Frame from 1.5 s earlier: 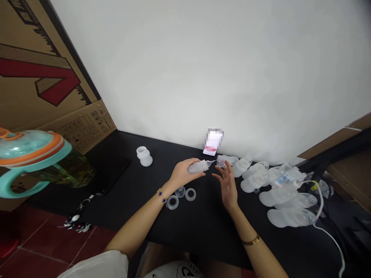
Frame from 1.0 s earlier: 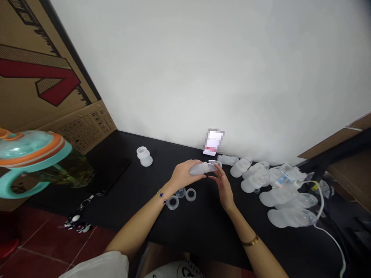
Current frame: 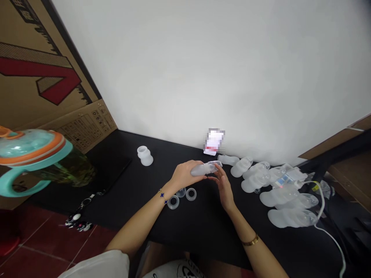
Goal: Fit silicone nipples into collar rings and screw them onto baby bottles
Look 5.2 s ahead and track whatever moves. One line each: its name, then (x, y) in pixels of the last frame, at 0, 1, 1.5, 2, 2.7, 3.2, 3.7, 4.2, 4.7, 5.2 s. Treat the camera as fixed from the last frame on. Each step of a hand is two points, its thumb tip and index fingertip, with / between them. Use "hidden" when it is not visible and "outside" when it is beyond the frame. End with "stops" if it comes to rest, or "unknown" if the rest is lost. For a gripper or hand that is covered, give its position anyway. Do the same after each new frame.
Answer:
right hand: (223, 175)/(215, 165) (220, 176)/(214, 165) (220, 176)/(214, 165) (217, 177)/(212, 166) (214, 178)/(212, 165) (212, 178)/(210, 165) (211, 180)/(209, 165) (213, 178)/(208, 166) (214, 176)/(207, 166) (217, 174)/(206, 166)

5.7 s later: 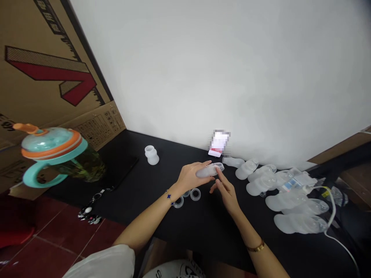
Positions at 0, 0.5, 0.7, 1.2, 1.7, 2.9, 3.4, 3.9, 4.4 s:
frosted baby bottle with nipple: (206, 171) (207, 174) (208, 176) (209, 178) (209, 178) (209, 176) (210, 178) (208, 181) (210, 178)
clear bottle cap: (219, 168) (220, 171) (221, 172) (222, 175) (222, 175) (222, 172) stops
left hand: (212, 177)/(212, 163) (212, 176)/(214, 167) (213, 178)/(216, 166) (216, 188)/(219, 170) (213, 188)/(219, 172) (211, 186)/(217, 168) (212, 187)/(216, 170) (216, 187)/(220, 169) (214, 186)/(220, 168)
right hand: (216, 180)/(213, 167) (212, 182)/(226, 163) (215, 181)/(225, 164) (217, 182)/(232, 171) (216, 184)/(230, 186) (218, 179)/(227, 167) (219, 181)/(228, 171) (221, 181)/(230, 170) (218, 180)/(226, 167)

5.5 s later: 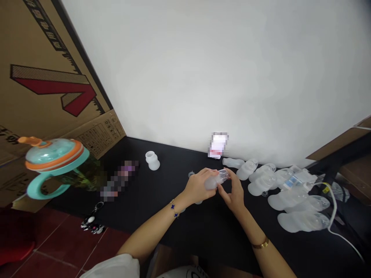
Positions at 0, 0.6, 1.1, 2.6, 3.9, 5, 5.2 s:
frosted baby bottle with nipple: (213, 181) (214, 182) (214, 180) (181, 155) stops
clear bottle cap: (223, 176) (222, 176) (224, 175) (182, 150) stops
left hand: (214, 187)/(219, 174) (213, 186)/(220, 175) (214, 185)/(222, 174) (185, 156)/(178, 148) (199, 174)/(190, 174) stops
right hand: (219, 183)/(226, 169) (218, 182)/(224, 169) (218, 180)/(225, 168) (211, 185)/(209, 176) (210, 188)/(207, 181) (207, 188)/(205, 181) (198, 202)/(197, 187)

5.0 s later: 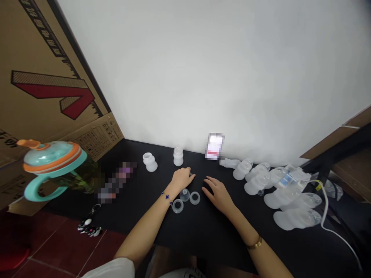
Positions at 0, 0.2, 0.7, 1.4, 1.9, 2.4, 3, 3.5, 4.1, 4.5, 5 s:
translucent collar ring: (195, 198) (195, 198) (200, 188) (219, 176) (219, 175) (219, 176) (219, 174) (223, 176) (218, 176) (212, 178) (211, 179)
clear silicone nipple: hidden hidden hidden (195, 167) (202, 173) (203, 175) (204, 177) (204, 177) (205, 176) stops
left hand: (194, 175)/(190, 174) (194, 175)/(190, 174) (194, 175)/(189, 175) (196, 170)/(195, 168) (205, 175)/(203, 173) (207, 177)/(205, 175) (207, 180)/(204, 177) (208, 179)/(203, 176) (209, 179)/(208, 174) (207, 177)/(211, 169) (208, 178)/(211, 169)
right hand: (204, 189)/(203, 181) (195, 202)/(194, 187) (199, 193)/(199, 181) (215, 178)/(219, 171) (217, 175)/(218, 170) (216, 176)/(218, 171) (219, 174)/(218, 171) (228, 171)/(219, 174) (222, 173)/(214, 175) (216, 175)/(210, 178) (215, 175)/(209, 178)

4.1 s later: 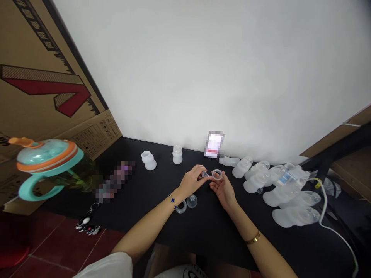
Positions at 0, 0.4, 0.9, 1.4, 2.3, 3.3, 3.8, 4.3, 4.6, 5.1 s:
translucent collar ring: (217, 175) (212, 176) stops
right hand: (221, 171)/(213, 173) (215, 173)/(209, 176) (214, 173)/(208, 176) (214, 173)/(207, 177) (213, 173)/(207, 178) (213, 174)/(206, 178) (208, 178)/(205, 175) (208, 179)/(208, 173) (208, 178)/(210, 173) (208, 178)/(207, 178)

